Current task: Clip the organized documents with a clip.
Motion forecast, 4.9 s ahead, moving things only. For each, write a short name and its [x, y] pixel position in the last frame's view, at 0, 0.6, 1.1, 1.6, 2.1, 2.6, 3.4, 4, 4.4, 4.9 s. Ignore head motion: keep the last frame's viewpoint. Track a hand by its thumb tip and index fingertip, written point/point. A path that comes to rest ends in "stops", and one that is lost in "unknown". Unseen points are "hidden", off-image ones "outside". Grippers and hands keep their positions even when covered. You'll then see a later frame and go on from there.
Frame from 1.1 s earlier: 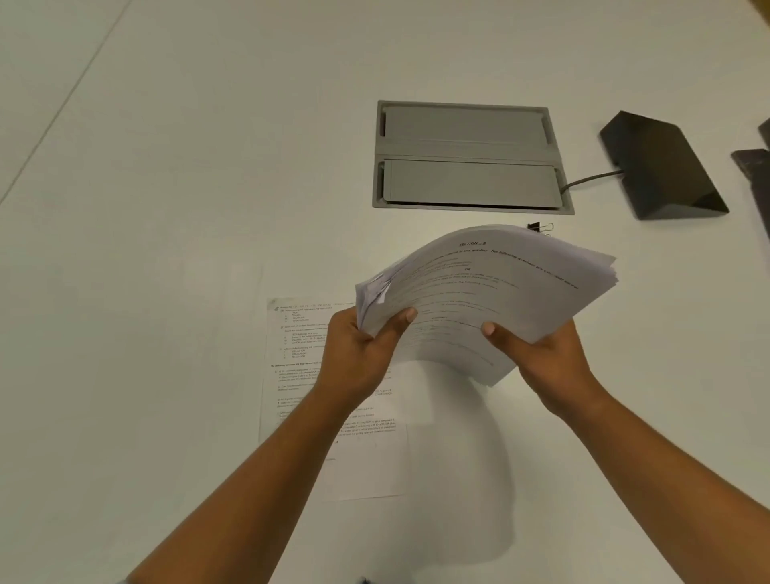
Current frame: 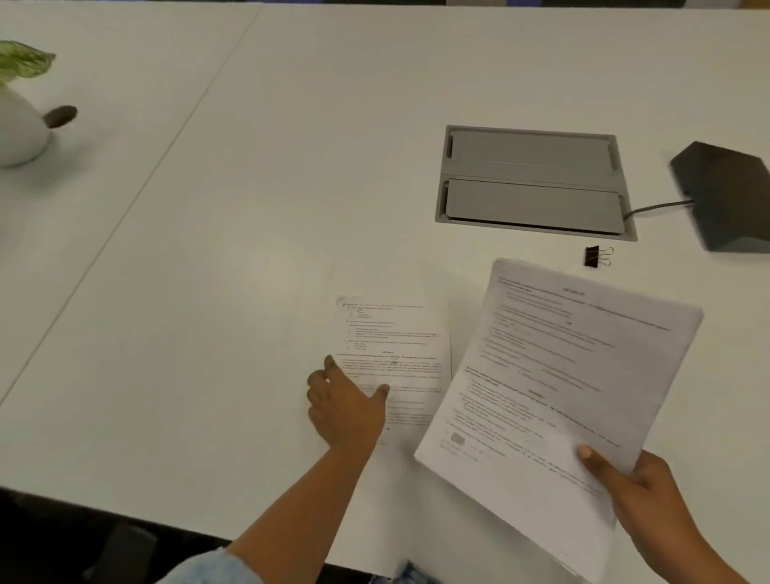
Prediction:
stack of printed papers: [559, 403] [595, 403] [580, 379] [490, 384] [502, 384] [513, 338] [523, 318] [488, 343] [477, 351] [474, 357]
single printed sheet: [395, 367] [364, 372] [452, 338] [496, 378] [516, 387] [519, 348] [526, 315] [491, 326] [480, 335] [475, 339]
left hand: [388, 384]/[327, 359] [325, 365]/[324, 363] [375, 332]/[395, 313] [409, 339]/[415, 336] [447, 351]/[455, 330] [465, 325]/[456, 290] [475, 321]/[481, 296] [445, 270]/[454, 265] [438, 281]/[446, 275] [442, 285]/[451, 278]
right hand: [584, 446]/[575, 436] [610, 453]/[609, 438] [552, 404]/[546, 398] [535, 413]/[512, 399] [579, 371]/[551, 370] [547, 346]/[564, 306] [535, 343]/[544, 314] [520, 352]/[510, 338] [607, 260]/[619, 263] [592, 260]/[599, 258]

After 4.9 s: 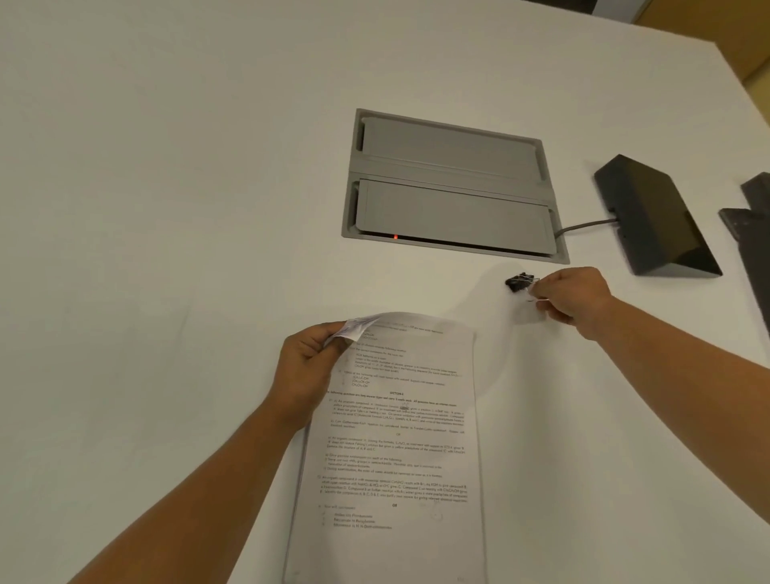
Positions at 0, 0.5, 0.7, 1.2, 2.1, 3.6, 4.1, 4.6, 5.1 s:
stack of printed papers: [395, 440] [395, 437] [395, 435] [395, 435] [391, 438] [392, 437] [399, 419] [406, 403] [403, 411]
single printed sheet: [395, 440] [395, 437] [395, 435] [395, 435] [391, 438] [392, 437] [399, 419] [406, 403] [403, 411]
black binder clip: [520, 283] [518, 269] [518, 270] [491, 277] [402, 329] [367, 313] [345, 298] [357, 286] [358, 295]
left hand: [349, 334]/[361, 322] [351, 332]/[363, 321] [352, 333]/[366, 322] [350, 334]/[364, 321] [349, 334]/[362, 322] [347, 333]/[359, 326] [338, 325]/[342, 315] [352, 377]/[333, 341] [359, 411]/[333, 355]
right hand: [530, 291]/[538, 289] [528, 269]/[539, 277] [535, 263]/[540, 265] [502, 280]/[505, 276] [416, 335]/[409, 307] [380, 321]/[368, 279] [455, 364]/[443, 368] [472, 362]/[462, 351] [440, 405]/[462, 364]

